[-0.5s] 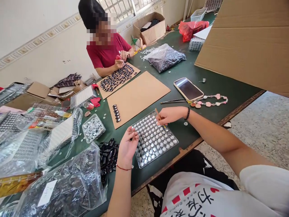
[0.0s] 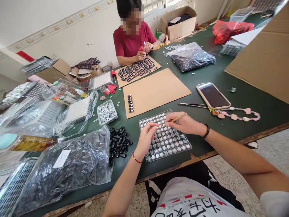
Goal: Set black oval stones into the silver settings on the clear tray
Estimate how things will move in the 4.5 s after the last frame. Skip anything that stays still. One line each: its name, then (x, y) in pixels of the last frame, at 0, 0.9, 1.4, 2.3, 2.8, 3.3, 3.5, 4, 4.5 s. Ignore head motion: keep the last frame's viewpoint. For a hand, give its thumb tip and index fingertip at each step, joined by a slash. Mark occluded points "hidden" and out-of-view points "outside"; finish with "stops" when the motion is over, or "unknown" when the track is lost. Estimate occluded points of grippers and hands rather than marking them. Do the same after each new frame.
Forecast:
wooden wax-tipped picker stick: (177, 119) (185, 107) (182, 111) (172, 125) (174, 122) (171, 126) (172, 125) (177, 120) (179, 123)
black oval piece: hidden hidden hidden (152, 131) (145, 127) (151, 130) (147, 130) (147, 127) (153, 129)
left hand: (156, 127)/(158, 126) (125, 119)/(127, 116) (136, 120)/(139, 119) (157, 128)/(159, 127) (152, 125)/(154, 125) (156, 127)/(156, 131) (152, 125)/(153, 130) (152, 130)/(149, 122) (158, 128)/(160, 127)
right hand: (167, 124)/(168, 126) (181, 105)/(181, 108) (172, 112)/(173, 116) (164, 127)/(164, 129) (165, 124)/(165, 126) (165, 129)/(164, 129) (165, 127)/(165, 129) (168, 122)/(167, 123) (171, 125)/(169, 126)

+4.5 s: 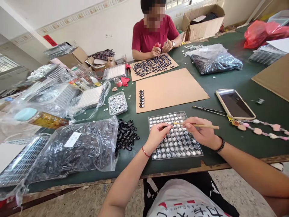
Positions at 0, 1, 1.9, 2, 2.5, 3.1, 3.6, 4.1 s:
wooden wax-tipped picker stick: (196, 125) (185, 132) (191, 114) (193, 114) (193, 112) (195, 109) (194, 109) (192, 110)
black oval piece: (166, 127) (169, 129) (165, 122) (152, 104) (140, 90) stops
left hand: (170, 126)/(172, 126) (173, 131)/(173, 126) (164, 119)/(166, 118) (152, 103)/(152, 102) (141, 87)/(140, 88) (158, 104)/(157, 104) (169, 123)/(169, 122) (170, 124)/(168, 123)
right hand: (186, 125)/(183, 126) (178, 132)/(178, 134) (188, 111)/(188, 117) (189, 111)/(189, 118) (191, 107)/(189, 115) (192, 104)/(191, 111) (189, 105)/(188, 111) (187, 108)/(186, 114)

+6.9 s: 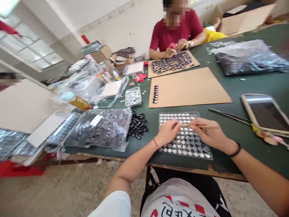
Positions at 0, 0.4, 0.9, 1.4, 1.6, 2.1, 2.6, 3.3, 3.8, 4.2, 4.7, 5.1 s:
wooden wax-tipped picker stick: (199, 126) (200, 127) (207, 121) (213, 114) (213, 116) (214, 115) (212, 112) (211, 110) (213, 111) (196, 119) (202, 116) (196, 117)
handful of black oval pieces: hidden hidden hidden hidden hidden hidden (149, 111) (164, 116) (167, 118) (175, 122) stops
left hand: (182, 124)/(182, 128) (179, 125)/(179, 127) (182, 125)/(184, 119) unknown

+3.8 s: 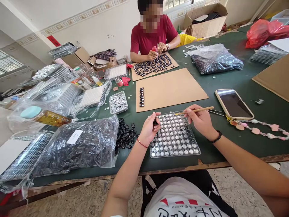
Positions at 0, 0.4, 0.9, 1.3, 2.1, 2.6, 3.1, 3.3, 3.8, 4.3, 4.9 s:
wooden wax-tipped picker stick: (195, 111) (182, 120) (187, 116) (182, 117) (188, 122) (187, 123) (188, 110) (191, 109) (191, 110) (189, 109) (197, 103)
handful of black oval pieces: (155, 122) (163, 127) (162, 127) (164, 126) (166, 127) (167, 126) (164, 125) (157, 123) hidden hidden (146, 97)
black oval piece: hidden hidden (174, 121) (170, 122) (171, 125) (171, 125) (168, 124) (163, 115) (138, 83) (140, 86) (141, 86)
left hand: (156, 113)/(160, 113) (165, 118)/(169, 118) (165, 118)/(169, 119) (174, 123)/(173, 120) (176, 127)/(176, 123) (176, 127)/(177, 123) (174, 125)/(173, 123) (163, 115)/(164, 113) (139, 82)/(139, 83) (139, 81)/(138, 83) (149, 99)/(149, 95)
right hand: (188, 109)/(185, 112) (176, 122)/(173, 121) (177, 121)/(177, 120) (177, 123)/(175, 122) (183, 123)/(179, 126) (180, 125)/(178, 128) (189, 104)/(185, 113) (191, 103)/(187, 112) (191, 103)/(187, 114) (188, 102)/(183, 113) (195, 98)/(189, 107)

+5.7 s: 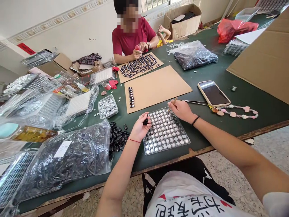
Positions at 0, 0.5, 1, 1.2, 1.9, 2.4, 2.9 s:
wooden wax-tipped picker stick: (172, 104) (171, 113) (167, 119) (168, 117) (169, 117) (172, 112) (174, 111)
left hand: (147, 115)/(148, 113) (149, 114)/(151, 116) (156, 118)/(157, 118) (156, 118)/(157, 120) (155, 119)/(156, 123) (159, 118)/(160, 117) (139, 112)/(141, 114)
right hand: (170, 103)/(172, 108) (168, 113)/(164, 114) (164, 120)/(161, 120) (165, 119)/(164, 120) (165, 119)/(162, 120) (169, 113)/(166, 114) (170, 111)/(167, 113)

